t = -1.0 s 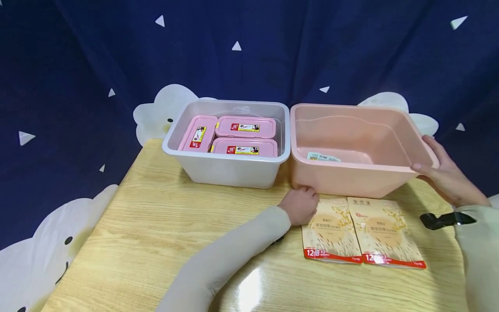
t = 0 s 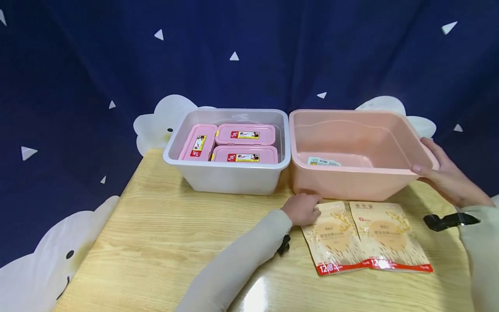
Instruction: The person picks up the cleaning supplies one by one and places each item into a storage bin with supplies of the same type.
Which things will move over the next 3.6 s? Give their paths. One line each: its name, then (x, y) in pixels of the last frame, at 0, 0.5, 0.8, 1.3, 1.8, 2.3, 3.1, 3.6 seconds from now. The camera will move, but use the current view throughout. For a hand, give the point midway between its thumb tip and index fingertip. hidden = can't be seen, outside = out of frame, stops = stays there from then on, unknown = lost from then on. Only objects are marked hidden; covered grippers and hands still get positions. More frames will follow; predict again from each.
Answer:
beige cleaning supply pouch with red stripe: (332, 237) (334, 238) (333, 238) (336, 239) (340, 237) (341, 234) (345, 210) (347, 156)
left hand: (321, 208) (319, 213) (321, 213) (329, 209) (337, 206) (343, 203) (359, 187) (361, 125)

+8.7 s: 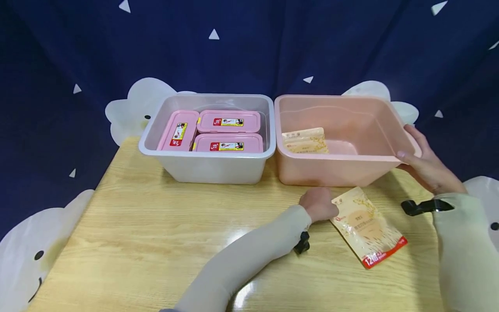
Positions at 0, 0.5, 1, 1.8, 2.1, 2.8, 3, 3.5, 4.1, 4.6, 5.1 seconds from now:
beige cleaning supply pouch with red stripe: (366, 227) (366, 229) (367, 229) (365, 228) (365, 221) (359, 218) (359, 224) (350, 207) (343, 199) (345, 182) (340, 163)
left hand: (331, 207) (346, 201) (347, 201) (350, 200) (356, 195) (360, 194) (360, 196) (357, 192) (351, 174) (352, 157) (346, 135)

